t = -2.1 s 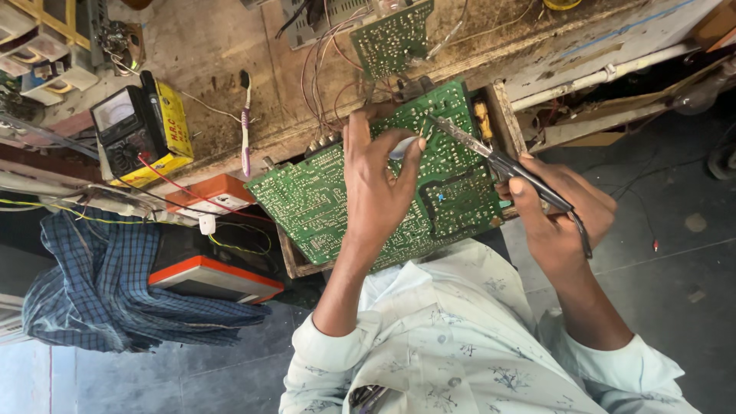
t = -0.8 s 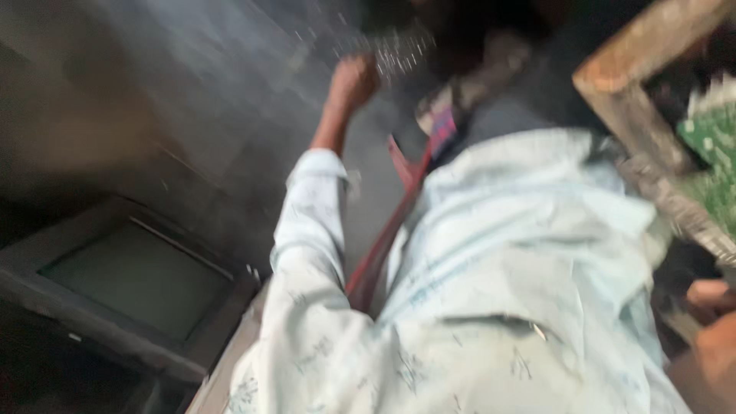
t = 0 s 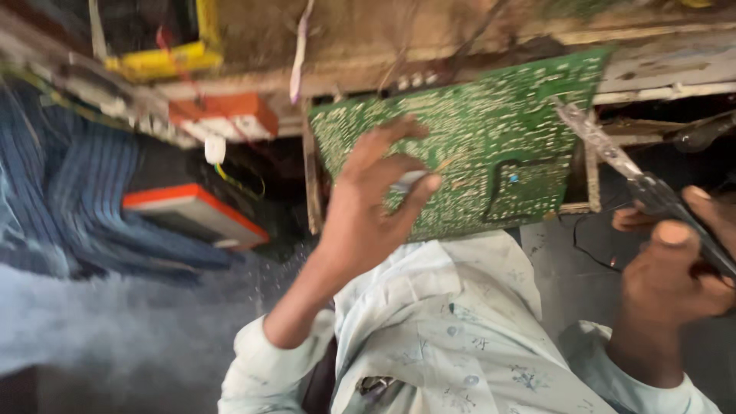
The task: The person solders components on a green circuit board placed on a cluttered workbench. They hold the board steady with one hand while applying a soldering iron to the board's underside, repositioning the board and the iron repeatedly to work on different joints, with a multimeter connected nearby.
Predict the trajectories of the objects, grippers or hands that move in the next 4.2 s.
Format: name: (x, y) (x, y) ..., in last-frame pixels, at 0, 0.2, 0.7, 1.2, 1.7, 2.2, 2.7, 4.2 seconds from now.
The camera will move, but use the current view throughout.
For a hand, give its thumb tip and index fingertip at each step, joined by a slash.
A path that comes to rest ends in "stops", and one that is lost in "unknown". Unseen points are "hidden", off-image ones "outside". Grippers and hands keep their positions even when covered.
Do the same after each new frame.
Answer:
soldering iron with black handle: (646, 190) (680, 185) (650, 170) (644, 167) (639, 163) (639, 166) (646, 170) (644, 172)
small white spool of desoldering wick: (411, 181) (510, 123) (533, 107) (528, 103) (523, 100) (524, 102) stops
left hand: (433, 184)/(421, 177) (534, 124)/(517, 117) (555, 103)/(545, 97) (555, 97)/(542, 91) (551, 95)/(533, 88) (549, 96)/(534, 93) (550, 98)/(537, 97) (549, 103)/(535, 97)
right hand: (674, 226)/(687, 201) (698, 211)/(706, 191) (661, 186)/(678, 162) (654, 186)/(667, 163) (648, 185)/(659, 159) (639, 191)/(667, 164) (635, 191)/(673, 166) (628, 192)/(675, 162)

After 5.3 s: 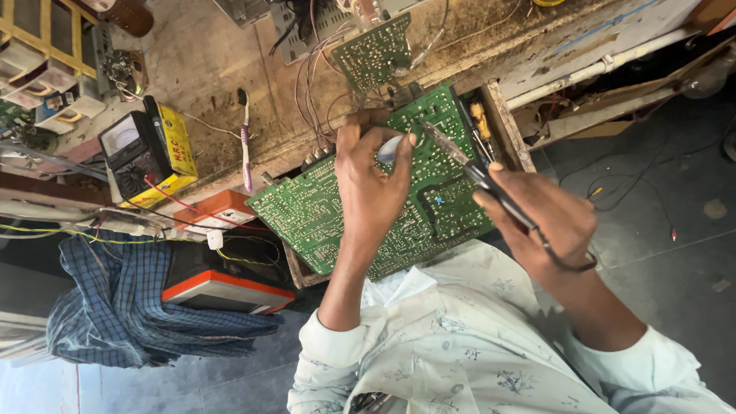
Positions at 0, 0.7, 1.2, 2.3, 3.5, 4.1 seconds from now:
soldering iron with black handle: (483, 178) (471, 184) (470, 184) (488, 175) (506, 185) (490, 210)
small white spool of desoldering wick: (390, 147) (391, 147) (392, 148) (393, 151) (359, 194) hidden
left hand: (408, 139)/(397, 138) (408, 140)/(397, 137) (410, 140)/(398, 137) (410, 148)/(403, 140) (378, 195)/(363, 183) (341, 336)/(338, 337)
right hand: (475, 192)/(490, 162) (466, 200)/(485, 170) (467, 202)/(484, 172) (490, 190)/(502, 161) (529, 205)/(535, 192) (514, 199)/(515, 193)

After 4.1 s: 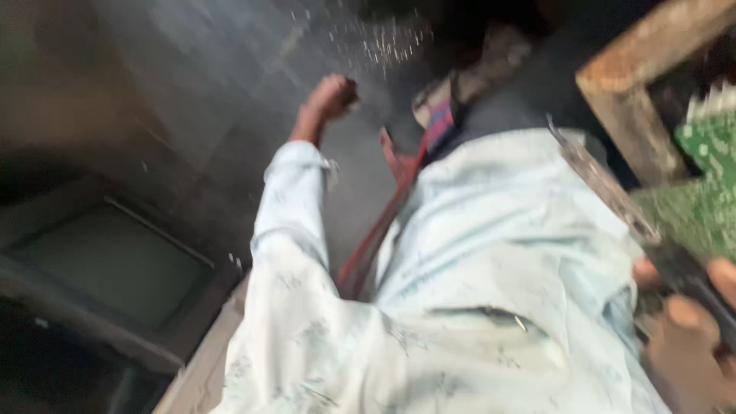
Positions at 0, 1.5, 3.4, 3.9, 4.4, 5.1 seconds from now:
soldering iron with black handle: (665, 253) outside outside outside outside outside
small white spool of desoldering wick: hidden (725, 292) hidden hidden hidden outside
left hand: (353, 77)/(348, 73) (731, 292)/(726, 283) unknown
right hand: (715, 298)/(707, 283) outside outside outside outside outside

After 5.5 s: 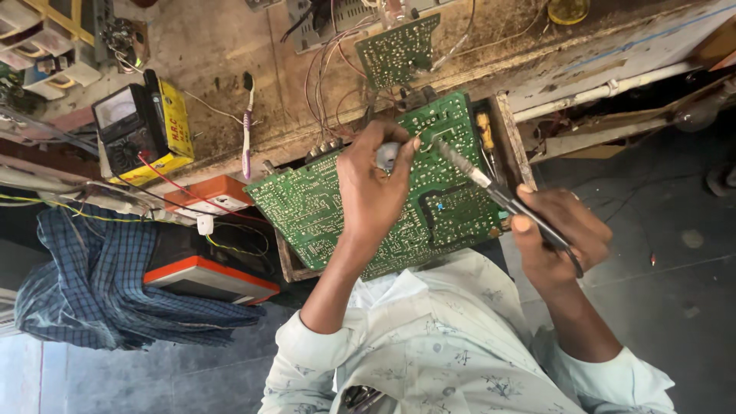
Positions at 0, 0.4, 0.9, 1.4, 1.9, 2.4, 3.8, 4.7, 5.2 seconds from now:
soldering iron with black handle: (501, 197) (498, 189) (496, 189) (486, 184) (486, 185) (483, 187) (492, 176) stops
small white spool of desoldering wick: (389, 154) (384, 154) (385, 155) (381, 148) (383, 149) (383, 149) (393, 158) (379, 141) (386, 135)
left hand: (414, 142)/(402, 139) (411, 138)/(398, 138) (412, 136)/(398, 139) (409, 131)/(394, 127) (411, 137)/(395, 112) (408, 139)/(398, 116) (422, 158)/(399, 115) (400, 143)/(391, 117) (397, 135)/(390, 125)
right hand: (517, 215)/(527, 190) (511, 208)/(521, 185) (504, 206)/(515, 182) (492, 206)/(507, 184) (486, 209)/(504, 174) (483, 210)/(500, 176) (487, 192)/(505, 162) (499, 195)/(513, 165) (492, 206)/(504, 175)

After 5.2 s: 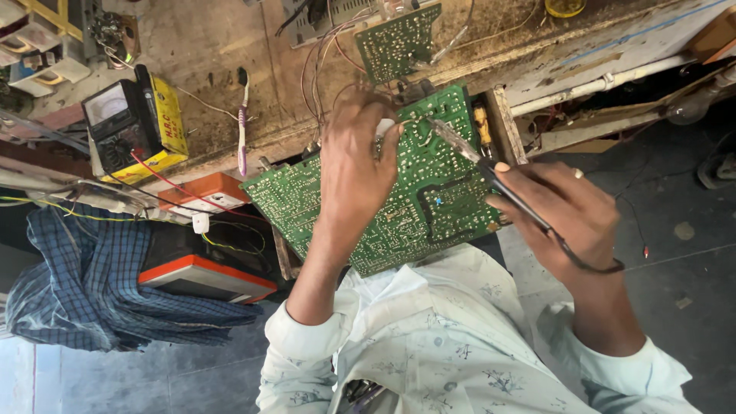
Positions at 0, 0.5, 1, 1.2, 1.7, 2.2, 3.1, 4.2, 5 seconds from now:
soldering iron with black handle: (489, 171) (489, 170) (496, 163) (500, 160) (496, 164) (499, 162) (500, 169) (504, 173) (520, 205)
small white spool of desoldering wick: (384, 128) (388, 129) (392, 129) (392, 130) (392, 132) (392, 136) (397, 144) (401, 147) (354, 195)
left hand: (396, 128)/(389, 118) (396, 129)/(392, 120) (400, 128)/(395, 118) (402, 129)/(395, 120) (402, 131)/(396, 124) (404, 135)/(397, 130) (410, 145)/(406, 136) (414, 148)/(410, 139) (376, 200)/(363, 188)
right hand: (493, 199)/(505, 166) (490, 186)/(504, 159) (495, 179)/(510, 152) (500, 176)/(518, 149) (495, 178)/(514, 152) (500, 178)/(517, 151) (503, 191)/(521, 159) (511, 192)/(525, 166) (522, 215)/(531, 199)

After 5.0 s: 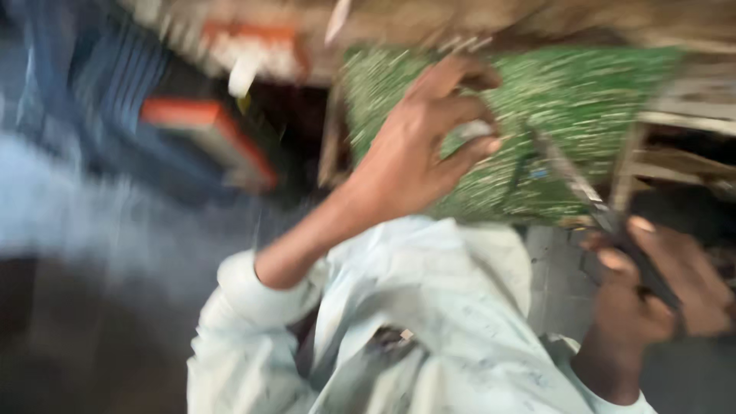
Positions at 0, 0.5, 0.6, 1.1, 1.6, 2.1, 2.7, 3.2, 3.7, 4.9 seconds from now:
soldering iron with black handle: (606, 219) (550, 211) (529, 209) (440, 198) (543, 176) (506, 192) (491, 232) (482, 229) (500, 217) (602, 208)
small white spool of desoldering wick: (475, 131) (393, 176) (381, 183) (331, 211) (386, 215) (422, 230) (433, 245) (427, 241) (423, 229) (436, 196)
left hand: (499, 149)/(491, 128) (288, 234)/(284, 229) (292, 233)/(289, 230) (353, 205)/(352, 203) (416, 218)/(411, 212) (449, 234)/(449, 225) (456, 244)/(458, 235) (454, 236)/(453, 228) (452, 232)/(450, 224) (466, 206)/(461, 195)
right hand: (607, 230)/(617, 217) (567, 216)/(582, 207) (551, 214)/(569, 202) (437, 230)/(439, 208) (511, 215)/(537, 196) (487, 230)/(508, 205) (493, 270)/(506, 248) (483, 266)/(499, 244) (488, 256)/(513, 232) (565, 233)/(599, 224)

